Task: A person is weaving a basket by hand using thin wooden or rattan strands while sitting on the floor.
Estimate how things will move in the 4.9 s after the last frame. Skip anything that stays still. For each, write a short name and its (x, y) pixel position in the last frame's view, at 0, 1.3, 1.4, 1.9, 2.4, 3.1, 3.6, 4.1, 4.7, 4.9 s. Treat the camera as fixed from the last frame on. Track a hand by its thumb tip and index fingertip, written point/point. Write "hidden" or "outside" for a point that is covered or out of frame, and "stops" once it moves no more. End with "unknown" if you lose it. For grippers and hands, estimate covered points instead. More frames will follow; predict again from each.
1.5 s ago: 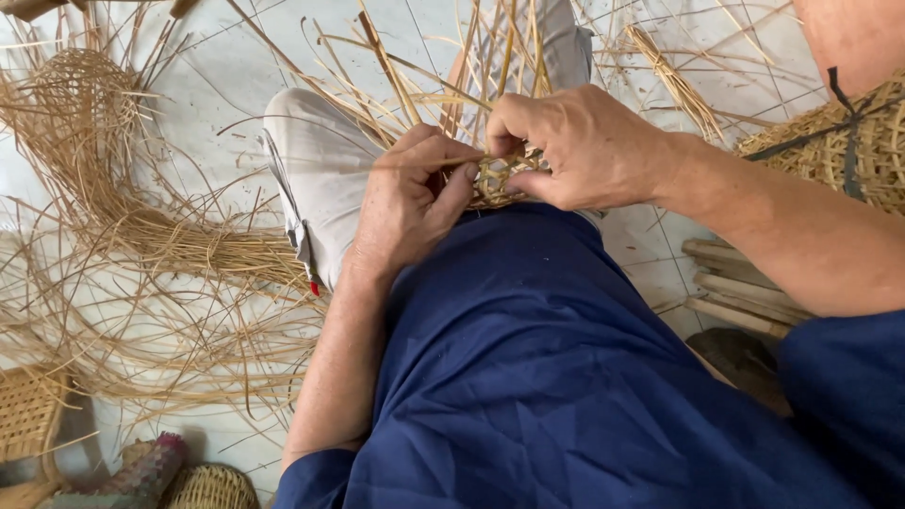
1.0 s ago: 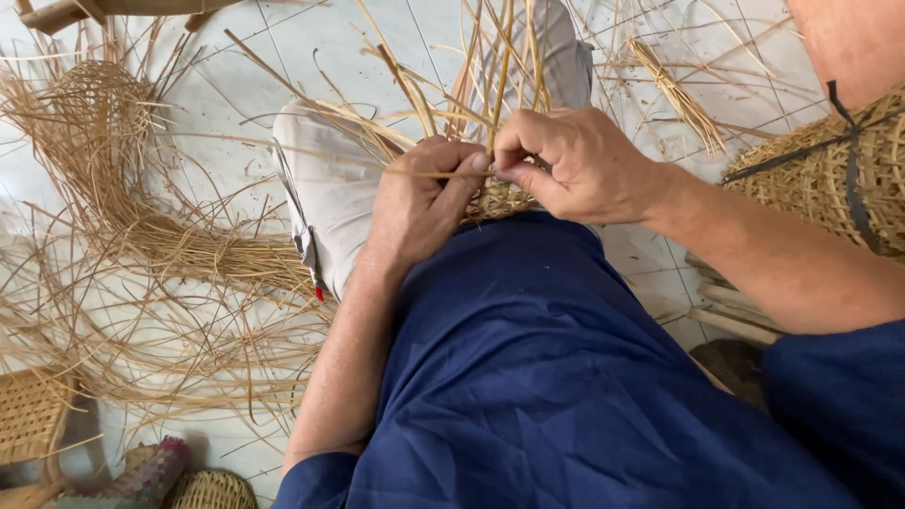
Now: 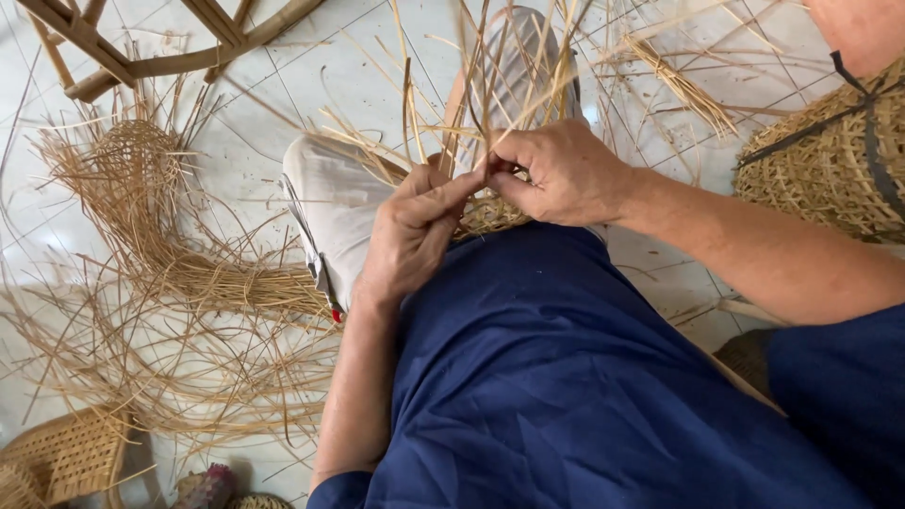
left hand: (465, 199)/(484, 168) (469, 203)/(453, 198) (471, 206)/(456, 203) (462, 198)/(461, 185) (453, 202)/(464, 188) (465, 203)/(472, 182) (478, 198)/(479, 181) (476, 200)/(470, 191) (467, 220)/(454, 213) (461, 233)/(453, 216)
right hand: (493, 179)/(486, 176) (501, 174)/(453, 139) (506, 180)/(454, 125) (495, 184)/(494, 179) (491, 185)/(457, 168) (499, 170)/(449, 153) (505, 200)/(470, 163) (508, 172)/(484, 169) (486, 197)/(488, 205) (492, 176)/(516, 187)

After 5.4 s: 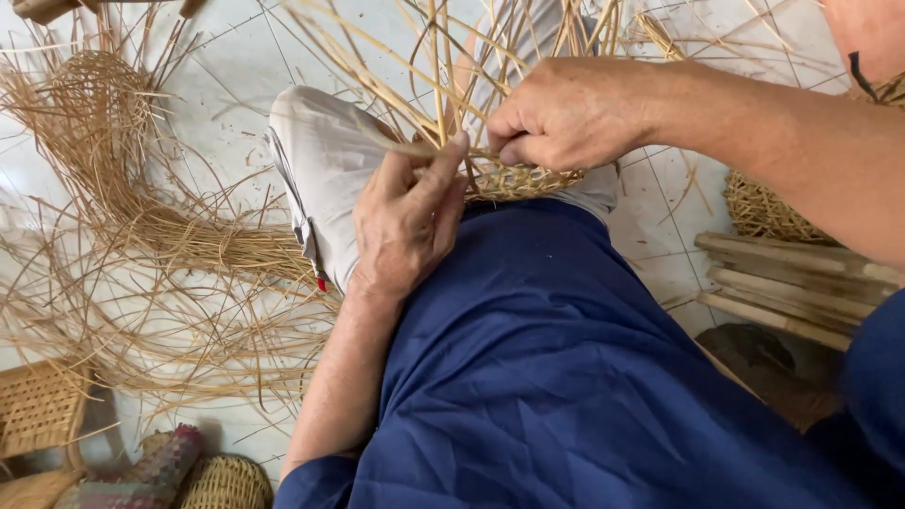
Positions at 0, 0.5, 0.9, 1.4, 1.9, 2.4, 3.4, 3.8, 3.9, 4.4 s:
small unfinished open-weave basket with long loose strands: (512, 173) (502, 183) (500, 181) (497, 185) (509, 172) (512, 169) (508, 169) (510, 170) (508, 169) (515, 168)
left hand: (464, 177)/(462, 139) (485, 152)/(458, 161) (457, 232)/(398, 238) (343, 141)/(283, 229) (500, 187)/(465, 126) (493, 169)/(487, 134) (498, 182)/(481, 137) (502, 185)/(489, 138) (503, 185)/(490, 145) (494, 155)/(492, 154)
right hand: (504, 158)/(505, 168) (491, 176)/(515, 178) (500, 174)/(500, 180) (501, 174)/(505, 187) (520, 157)/(520, 170) (522, 178)/(534, 166) (513, 168)/(524, 157) (505, 148)/(552, 155) (505, 150)/(550, 157) (520, 111)/(511, 109)

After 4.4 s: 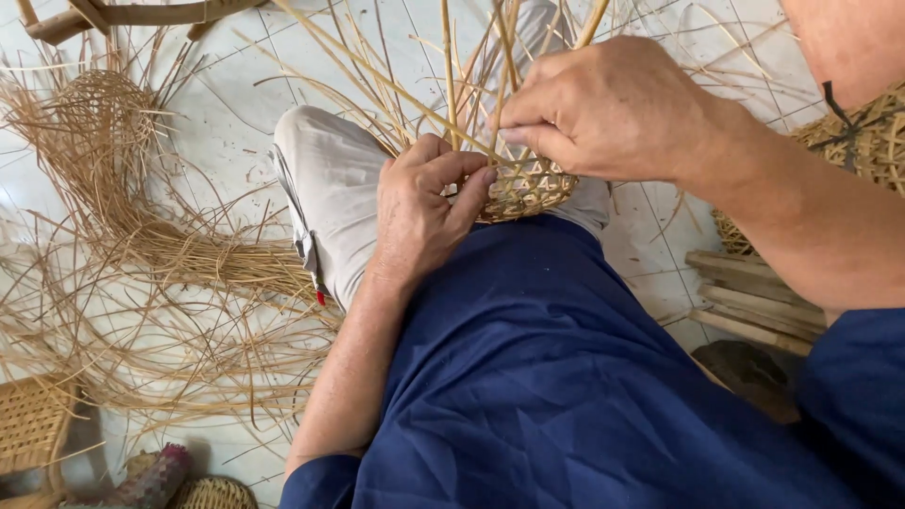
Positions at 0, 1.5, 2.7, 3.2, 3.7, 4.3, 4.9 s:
left hand: (492, 171)/(490, 170) (486, 171)/(484, 167) (500, 193)/(479, 163) (494, 195)/(454, 168) (501, 196)/(466, 177) (500, 197)/(470, 176) (451, 198)/(444, 179)
right hand: (516, 130)/(507, 128) (491, 149)/(465, 150) (522, 196)/(501, 146) (528, 195)/(497, 163) (548, 155)/(530, 170) (529, 202)/(532, 186) (500, 182)/(536, 192)

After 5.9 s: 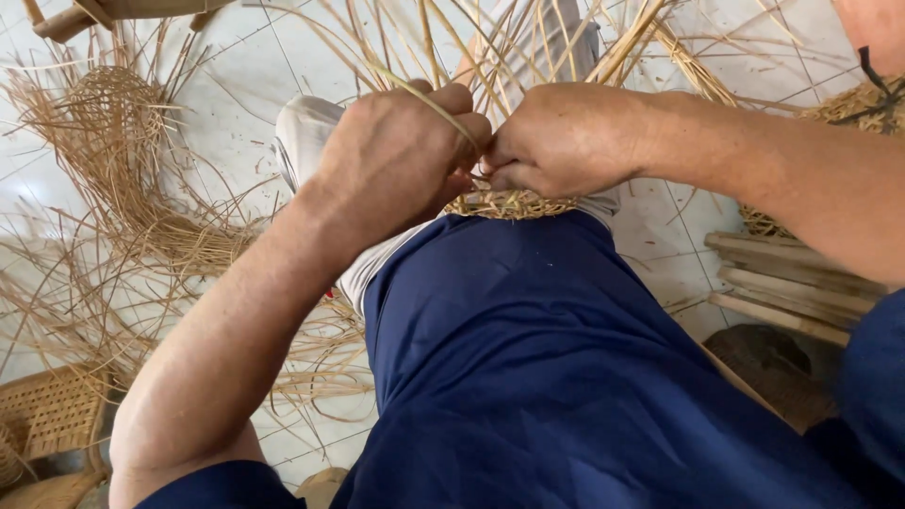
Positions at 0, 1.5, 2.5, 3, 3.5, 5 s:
small unfinished open-weave basket with long loose strands: (506, 192) (500, 182) (506, 185) (510, 184) (514, 178) (508, 170)
left hand: (477, 184)/(460, 153) (497, 196)/(471, 132) (474, 178)/(465, 168) (474, 187)/(474, 178) (489, 183)/(498, 157) (480, 170)/(476, 144)
right hand: (493, 186)/(505, 185) (515, 196)/(534, 201) (509, 187)/(539, 189) (511, 183)/(511, 182) (511, 182)/(521, 181) (463, 119)/(483, 109)

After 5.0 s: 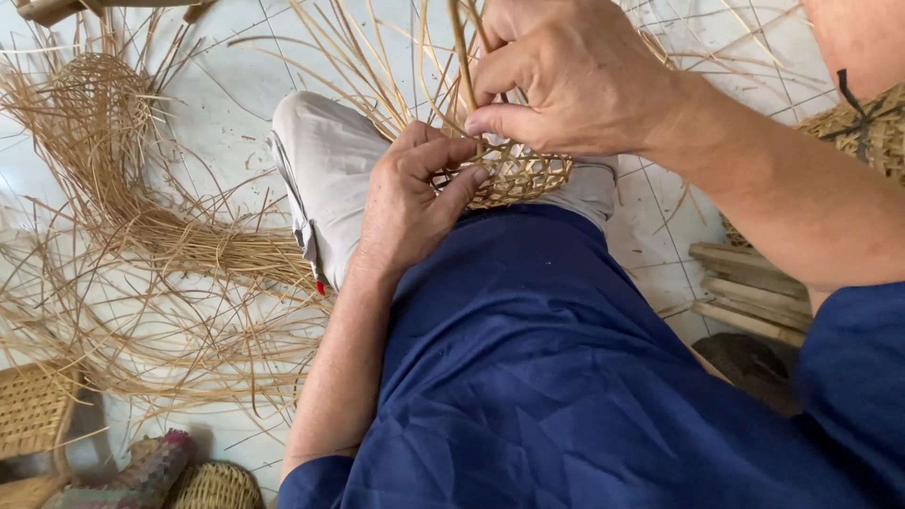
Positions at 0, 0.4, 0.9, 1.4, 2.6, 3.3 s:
small unfinished open-weave basket with long loose strands: (509, 173) (506, 172) (503, 171) (490, 177) (500, 172) (504, 177)
left hand: (482, 172)/(479, 146) (488, 173)/(486, 145) (484, 170)/(481, 142) (479, 171)/(474, 141) (483, 177)/(473, 155) (489, 183)/(462, 175)
right hand: (468, 120)/(488, 112) (456, 93)/(452, 85) (487, 118)/(474, 102) (465, 124)/(468, 120) (475, 107)/(449, 102) (508, 124)/(506, 146)

